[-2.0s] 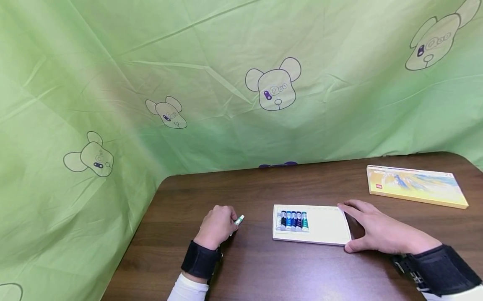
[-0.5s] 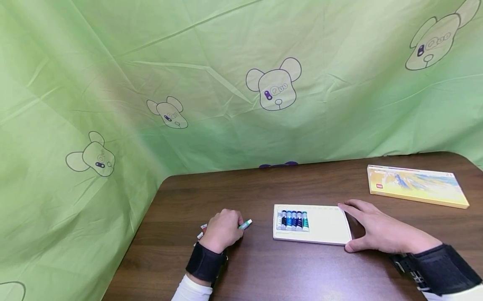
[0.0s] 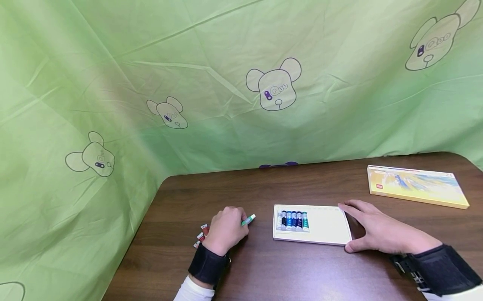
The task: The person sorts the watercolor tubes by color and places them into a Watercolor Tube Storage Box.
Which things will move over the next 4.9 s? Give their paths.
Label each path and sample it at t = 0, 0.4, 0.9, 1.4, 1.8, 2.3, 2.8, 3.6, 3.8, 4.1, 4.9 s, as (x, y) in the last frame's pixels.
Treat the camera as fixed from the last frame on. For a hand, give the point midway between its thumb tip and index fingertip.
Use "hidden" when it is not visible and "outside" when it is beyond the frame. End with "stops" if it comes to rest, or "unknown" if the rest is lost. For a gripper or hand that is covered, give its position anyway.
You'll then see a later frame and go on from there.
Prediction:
light green watercolor tube: (247, 222) (264, 221) (293, 219) (310, 218) hidden hidden hidden hidden hidden hidden (311, 221)
left hand: (248, 228) (265, 225) (297, 223) (308, 229) (313, 227) (318, 225) (317, 226) (315, 227) (314, 227) (314, 228) (306, 218)

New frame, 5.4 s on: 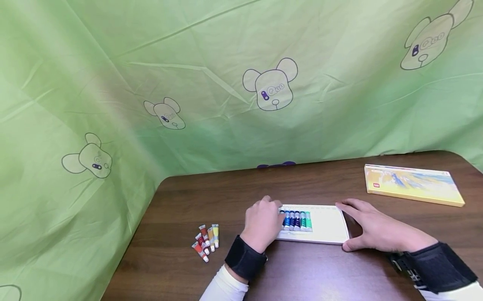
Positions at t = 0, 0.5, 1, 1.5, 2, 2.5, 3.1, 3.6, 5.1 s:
lemon yellow watercolor tube: (216, 234) (216, 234) (215, 234) (217, 236) (224, 233) (232, 233) (234, 230) (231, 231) (230, 224)
left hand: (288, 212) (251, 212) (225, 220) (224, 229) (232, 230) (238, 230) (238, 230) (238, 232) (232, 228)

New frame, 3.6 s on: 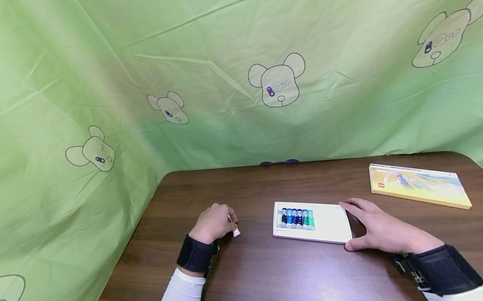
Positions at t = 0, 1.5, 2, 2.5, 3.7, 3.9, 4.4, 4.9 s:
lemon yellow watercolor tube: (233, 227) (232, 221) (236, 217) (243, 218) (308, 218) hidden hidden hidden
left hand: (240, 229) (234, 225) (239, 222) (247, 223) (307, 224) (313, 226) (321, 224) (322, 219)

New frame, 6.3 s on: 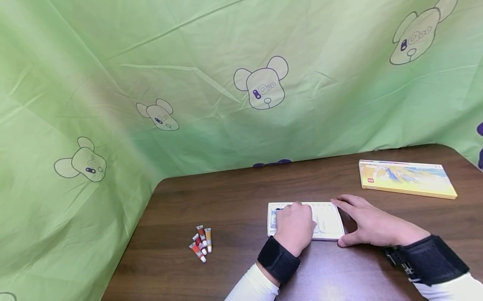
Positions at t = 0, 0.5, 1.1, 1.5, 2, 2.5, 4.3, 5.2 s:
left hand: (316, 223) (315, 222) (313, 224) (312, 225) (308, 220) (290, 214) (216, 223) (221, 230)

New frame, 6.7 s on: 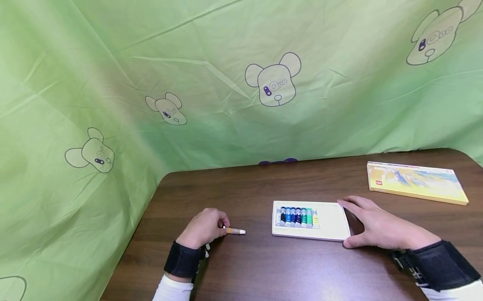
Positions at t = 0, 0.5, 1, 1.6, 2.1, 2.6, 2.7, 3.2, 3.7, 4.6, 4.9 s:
ochre watercolor tube: (233, 231) (235, 228) (234, 226) (234, 225) (239, 220) (261, 217) (266, 217) (291, 217) (309, 216) hidden hidden
left hand: (231, 234) (233, 236) (237, 233) (236, 233) (240, 226) (263, 222) (268, 222) (292, 223) (308, 223) (326, 223) (329, 220)

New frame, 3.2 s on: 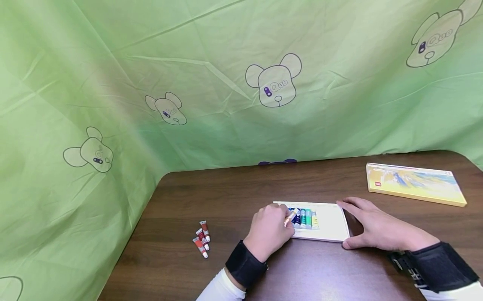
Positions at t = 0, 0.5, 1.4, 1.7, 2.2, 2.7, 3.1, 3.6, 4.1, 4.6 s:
ochre watercolor tube: (291, 217) (308, 217) hidden hidden hidden hidden hidden hidden hidden hidden
left hand: (291, 224) (307, 224) (325, 224) (328, 221) (329, 220) (330, 217) (331, 215) (328, 216) (324, 221) (327, 223)

